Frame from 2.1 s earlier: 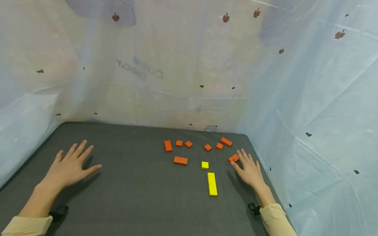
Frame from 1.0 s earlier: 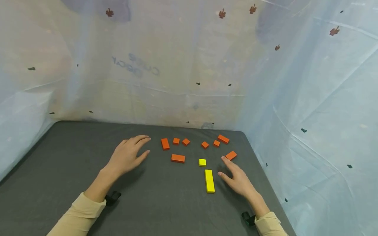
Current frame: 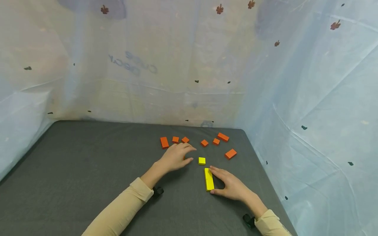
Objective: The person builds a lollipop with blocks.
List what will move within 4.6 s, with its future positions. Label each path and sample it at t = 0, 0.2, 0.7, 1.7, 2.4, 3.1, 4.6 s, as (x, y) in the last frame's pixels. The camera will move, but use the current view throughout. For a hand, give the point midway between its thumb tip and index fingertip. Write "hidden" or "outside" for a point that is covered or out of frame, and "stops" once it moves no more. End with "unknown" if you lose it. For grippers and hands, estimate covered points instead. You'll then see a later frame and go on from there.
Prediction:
long yellow block: (209, 179) (209, 179) (209, 180) (204, 177) (177, 170) (156, 181) (151, 186)
small yellow square block: (202, 161) (202, 161) (202, 161) (198, 157) (174, 148) (157, 159) (154, 168)
left hand: (192, 156) (195, 157) (199, 160) (195, 159) (169, 151) (152, 161) (150, 169)

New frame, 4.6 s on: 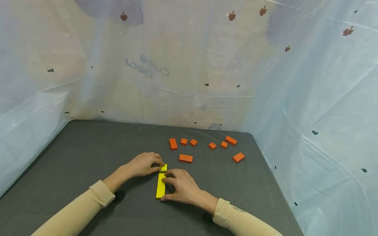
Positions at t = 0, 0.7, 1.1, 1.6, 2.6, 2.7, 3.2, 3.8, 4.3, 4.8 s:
orange rectangular block: (185, 159) (185, 159) (185, 159) (185, 159) (186, 159) (186, 159) (178, 159) (167, 162) stops
left hand: (160, 169) (160, 171) (160, 171) (161, 171) (159, 186) stops
right hand: (158, 192) (158, 192) (158, 192) (169, 173) (185, 160) (184, 160) (177, 160) (166, 162) (164, 163) (164, 165)

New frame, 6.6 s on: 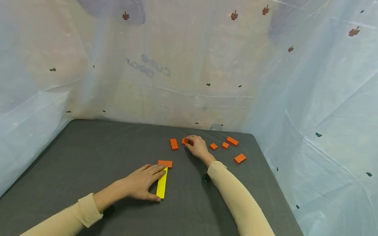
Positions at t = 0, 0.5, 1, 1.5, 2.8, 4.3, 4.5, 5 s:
small orange square block: (185, 141) (185, 141) (184, 142) (173, 147) (161, 158) stops
right hand: (182, 142) (182, 143) (182, 143) (171, 148) (160, 156) (179, 141) (188, 138) (192, 143)

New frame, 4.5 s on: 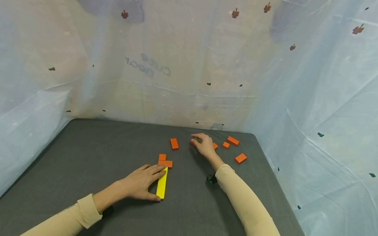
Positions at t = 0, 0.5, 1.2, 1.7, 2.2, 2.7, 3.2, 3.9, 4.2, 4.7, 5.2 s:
small orange square block: hidden (194, 142) (192, 142) (179, 147) (172, 154) (169, 157) stops
right hand: (188, 138) (192, 143) (190, 143) (177, 147) (169, 155) (167, 158) (167, 156) (167, 157) (169, 153) (174, 142) (172, 144)

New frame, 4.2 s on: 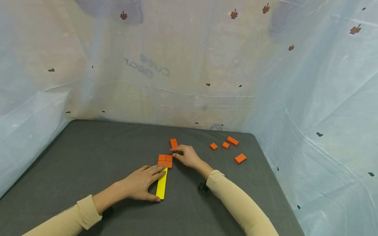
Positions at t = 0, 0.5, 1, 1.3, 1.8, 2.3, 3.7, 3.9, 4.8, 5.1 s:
orange rectangular block: (174, 144) (174, 144) (174, 144) (175, 145) (167, 146) (156, 150) (155, 155) stops
right hand: (169, 153) (173, 142) (172, 145) (172, 146) (165, 146) (154, 150) (153, 152) (153, 152) (198, 142) (223, 144)

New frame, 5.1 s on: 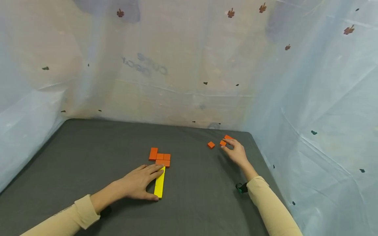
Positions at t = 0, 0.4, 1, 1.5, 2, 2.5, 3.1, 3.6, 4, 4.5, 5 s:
orange rectangular block: (237, 157) (237, 157) (237, 156) (236, 156) (227, 149) (209, 143) (187, 147) (178, 153) (175, 155) stops
right hand: (220, 143) (237, 152) (235, 157) (234, 156) (224, 150) (206, 144) (184, 148) (175, 154) (172, 155) stops

